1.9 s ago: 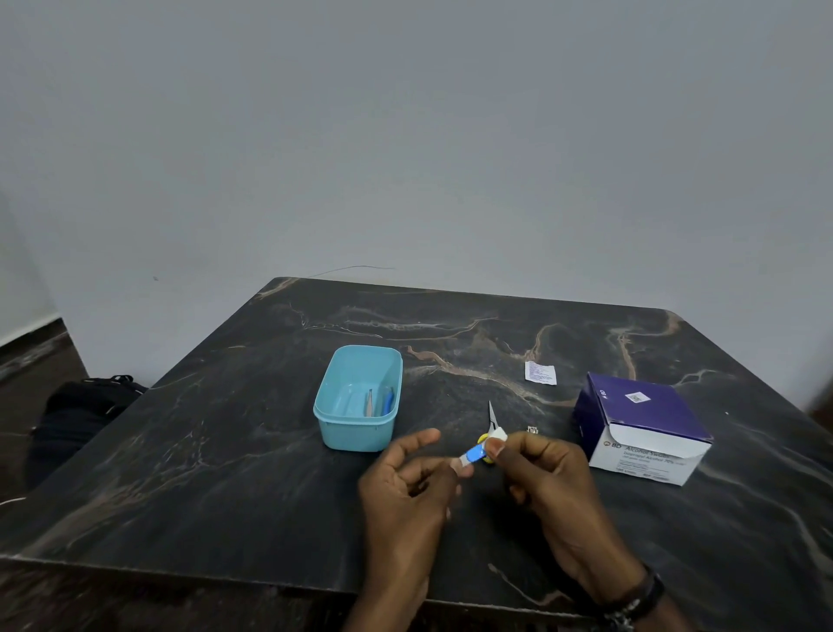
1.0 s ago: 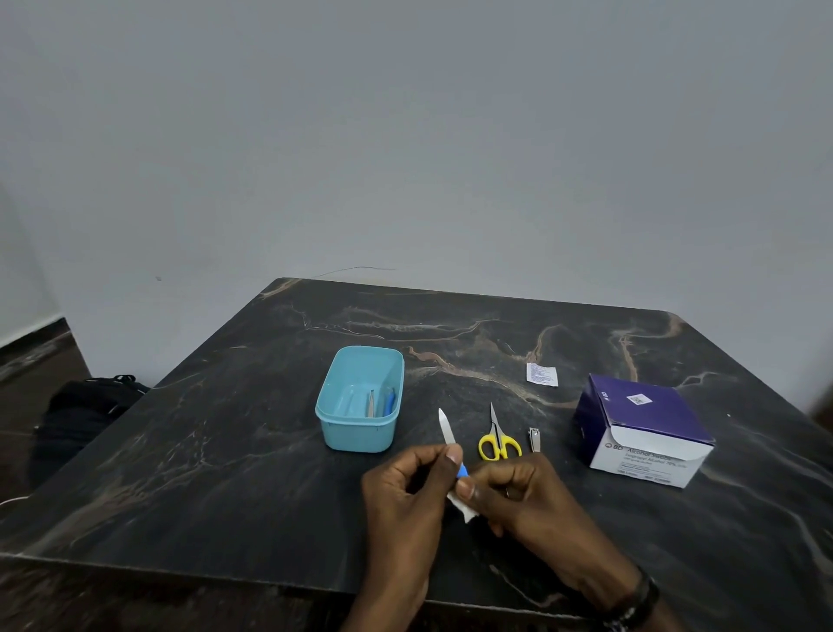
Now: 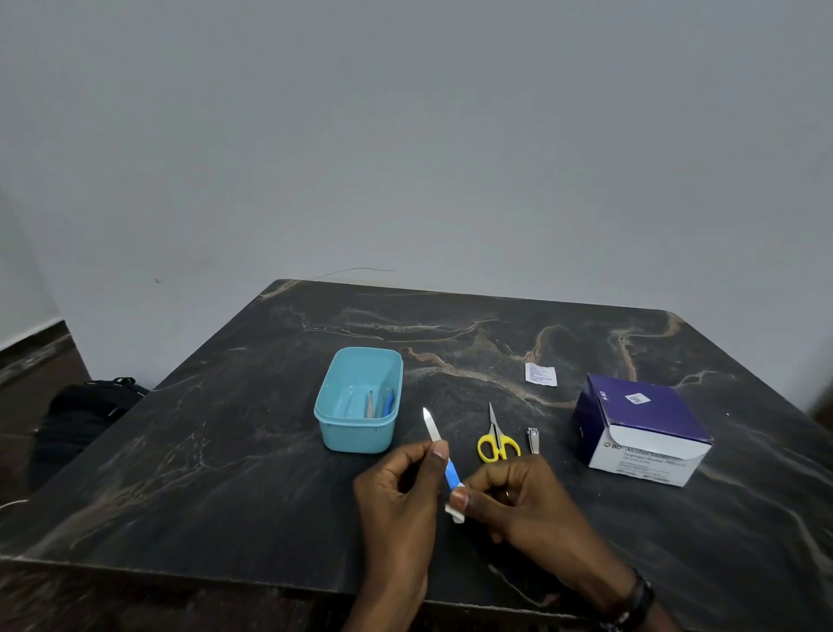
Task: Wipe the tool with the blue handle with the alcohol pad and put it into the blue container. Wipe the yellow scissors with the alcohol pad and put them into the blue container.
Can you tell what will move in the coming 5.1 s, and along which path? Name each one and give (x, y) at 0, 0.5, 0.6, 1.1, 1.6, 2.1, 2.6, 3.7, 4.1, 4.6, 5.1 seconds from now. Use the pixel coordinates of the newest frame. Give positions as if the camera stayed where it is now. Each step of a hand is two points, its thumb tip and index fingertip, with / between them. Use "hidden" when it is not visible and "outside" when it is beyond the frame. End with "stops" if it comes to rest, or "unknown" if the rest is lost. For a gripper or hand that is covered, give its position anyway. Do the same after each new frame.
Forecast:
nail file with blue handle: (441, 450) (448, 458) (450, 457) (383, 361) (360, 398) (361, 404) stops
white alcohol pad: (456, 511) (454, 526) (455, 518) (454, 520) (454, 519) (454, 511) (456, 508) (456, 490) (495, 440) (508, 435) (478, 465)
yellow scissors: (495, 434) (495, 434) (495, 434) (495, 434) (495, 434) (495, 434) (495, 434) (479, 407) (476, 403) (475, 405) (451, 408)
left hand: (444, 445)/(452, 448) (448, 448)/(459, 458) (451, 452)/(463, 463) (380, 347)/(387, 364) (359, 389)/(338, 381) (422, 358)/(411, 337) (514, 432)/(475, 403) (489, 411)/(481, 417) (483, 413)/(481, 410) (471, 417)/(462, 397) (451, 400)/(456, 392)
right hand: (446, 491)/(452, 513) (443, 506)/(450, 523) (446, 495)/(450, 517) (444, 497)/(451, 523) (444, 500)/(450, 522) (448, 486)/(450, 514) (447, 491)/(448, 511) (450, 491)/(450, 500) (488, 444)/(483, 443) (500, 436)/(493, 438) (473, 463)/(469, 474)

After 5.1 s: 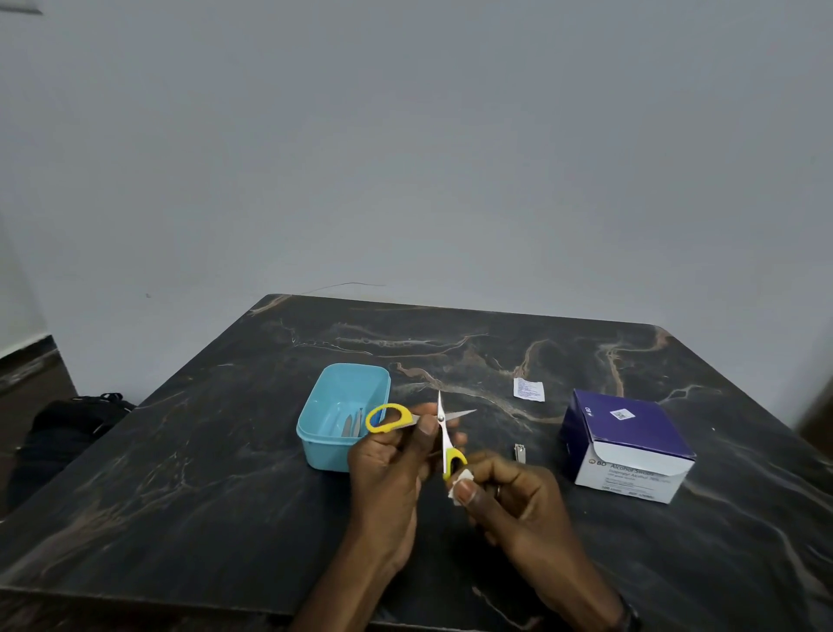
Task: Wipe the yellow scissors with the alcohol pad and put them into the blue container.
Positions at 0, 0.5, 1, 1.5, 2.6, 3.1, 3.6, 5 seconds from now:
white alcohol pad: (461, 483) (493, 449) (475, 457) (453, 472) (470, 477) (470, 479) (471, 478) (455, 477)
yellow scissors: (433, 426) (423, 465) (414, 481) (411, 482) (415, 491) (415, 489) (414, 489) (398, 481)
left hand: (434, 417)/(439, 409) (440, 459)/(437, 439) (428, 477)/(426, 464) (427, 479)/(422, 468) (438, 490)/(430, 483) (438, 490)/(430, 482) (434, 488)/(430, 482) (415, 473)/(407, 464)
right hand: (456, 481)/(451, 493) (492, 447)/(484, 434) (479, 459)/(474, 451) (462, 475)/(461, 469) (455, 490)/(462, 447) (456, 495)/(460, 456) (459, 491)/(461, 459) (456, 482)/(455, 451)

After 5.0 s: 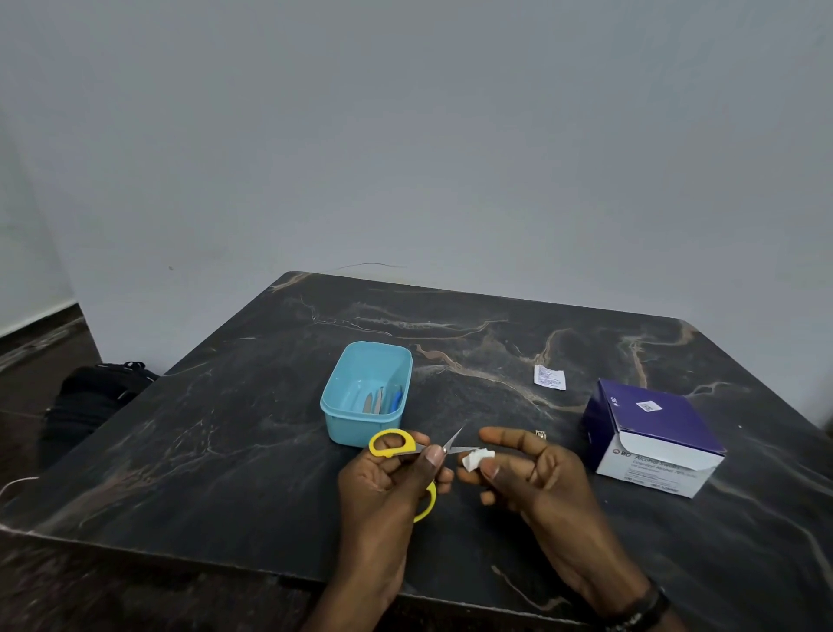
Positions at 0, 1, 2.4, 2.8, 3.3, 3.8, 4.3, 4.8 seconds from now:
white alcohol pad: (478, 459) (487, 457) (490, 447) (478, 458) (474, 469) (471, 471) (468, 482) (469, 486)
yellow scissors: (424, 459) (447, 477) (450, 472) (456, 476) (461, 481) (462, 483) (466, 490) (469, 495)
left hand: (439, 452)/(432, 443) (459, 468)/(450, 460) (454, 457)/(446, 449) (453, 459)/(452, 453) (456, 461)/(455, 455) (460, 464)/(465, 456) (466, 469)/(477, 455) (468, 474)/(488, 462)
right hand: (480, 464)/(478, 433) (477, 465)/(484, 429) (498, 447)/(493, 436) (488, 454)/(480, 442) (481, 465)/(470, 455) (479, 470)/(474, 464) (464, 484)/(468, 441) (465, 488)/(475, 439)

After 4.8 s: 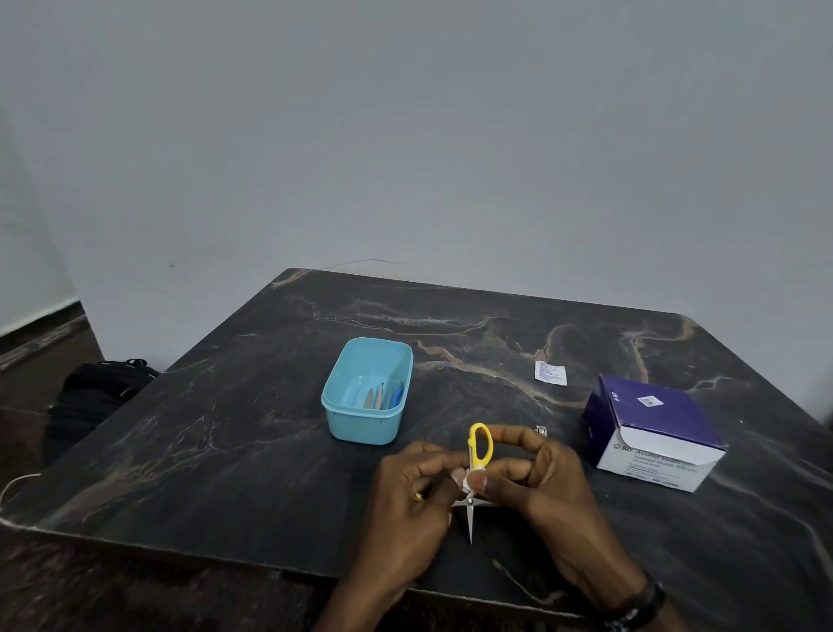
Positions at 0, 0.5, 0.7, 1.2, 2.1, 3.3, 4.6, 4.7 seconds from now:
white alcohol pad: (470, 481) (469, 490) (469, 492) (467, 494) (465, 489) (479, 488) (496, 460) (496, 459)
yellow scissors: (470, 490) (466, 498) (466, 501) (468, 503) (464, 509) (472, 515) (461, 485) (461, 485)
left hand: (469, 469)/(489, 457) (463, 463)/(469, 424) (459, 463)/(469, 423) (459, 461)/(471, 427) (454, 459)/(460, 436) (469, 466)/(477, 443) (471, 473)/(475, 475) (471, 473)/(475, 475)
right hand: (467, 483)/(476, 434) (460, 495)/(463, 445) (457, 498)/(460, 448) (458, 496)/(468, 440) (458, 492)/(466, 440) (472, 468)/(477, 441) (496, 462)/(501, 425) (493, 460)/(503, 421)

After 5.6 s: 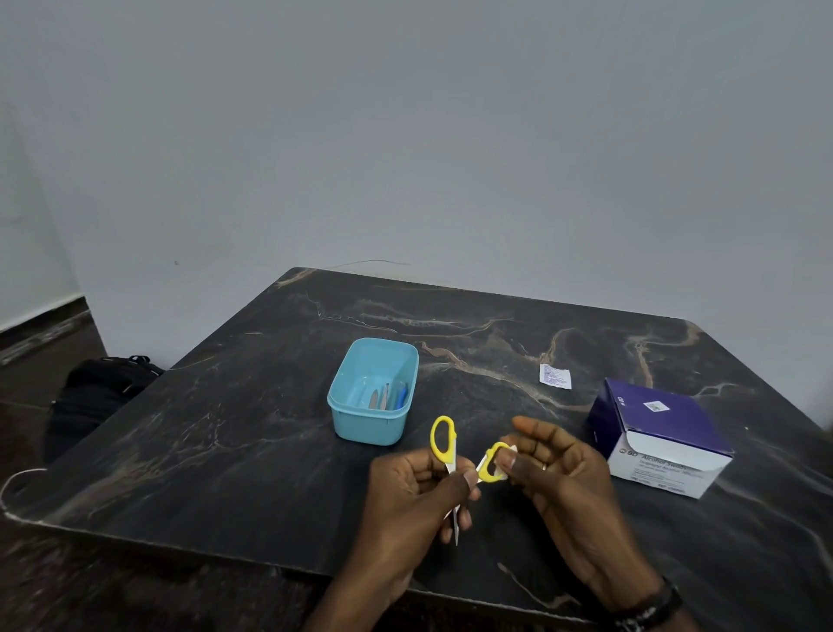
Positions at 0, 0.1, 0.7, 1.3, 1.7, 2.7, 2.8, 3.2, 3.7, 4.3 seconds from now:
white alcohol pad: (508, 456) (510, 457) (496, 470) (479, 490) (478, 490) (472, 474) (474, 474) (470, 473) (474, 466) (478, 465)
yellow scissors: (461, 483) (463, 484) (453, 440) (443, 441) (444, 440) (448, 432) (453, 437) (452, 437) (471, 445) (486, 458)
left hand: (473, 470)/(477, 474) (474, 473)/(479, 475) (473, 466)/(469, 447) (448, 445)/(461, 441) (456, 457)/(458, 436) (450, 453)/(446, 440) (455, 458)/(452, 444) (453, 454)/(452, 440) (486, 480)/(478, 458) (491, 503)/(493, 457)
right hand: (505, 479)/(503, 425) (505, 465)/(509, 424) (504, 483)/(493, 447) (478, 486)/(480, 473) (478, 482)/(483, 450) (470, 479)/(473, 476) (472, 478)/(475, 473) (468, 478)/(467, 468) (477, 473)/(477, 464) (480, 470)/(482, 462)

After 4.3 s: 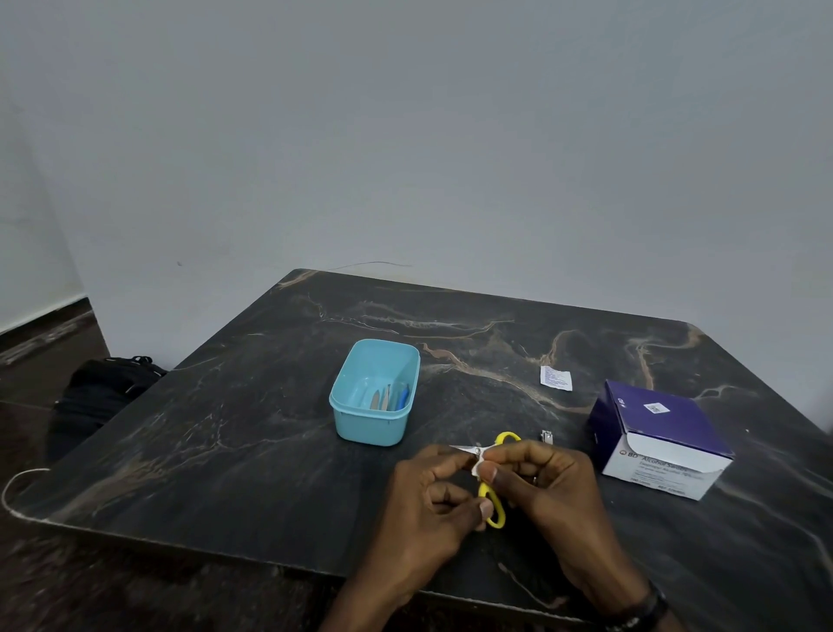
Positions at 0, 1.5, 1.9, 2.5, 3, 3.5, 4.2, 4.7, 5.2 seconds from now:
white alcohol pad: (479, 465) (491, 457) (490, 457) (485, 458) (494, 456) (504, 445) (503, 446) (509, 446) (483, 470)
yellow scissors: (487, 459) (488, 468) (486, 468) (487, 470) (493, 472) (492, 473) (490, 475) (460, 457) (444, 444)
left hand: (491, 503)/(493, 458) (467, 478)/(469, 463) (472, 479)/(470, 467) (477, 483)/(476, 469) (481, 486)/(480, 473) (482, 487)/(481, 474) (476, 487)/(482, 478) (439, 443)/(437, 427) (445, 443)/(452, 422)
right hand: (481, 471)/(483, 463) (495, 452)/(493, 443) (494, 452)/(488, 445) (482, 455)/(469, 461) (491, 457)/(478, 466) (502, 449)/(483, 453) (502, 450)/(486, 461) (504, 447)/(493, 462) (478, 470)/(469, 483)

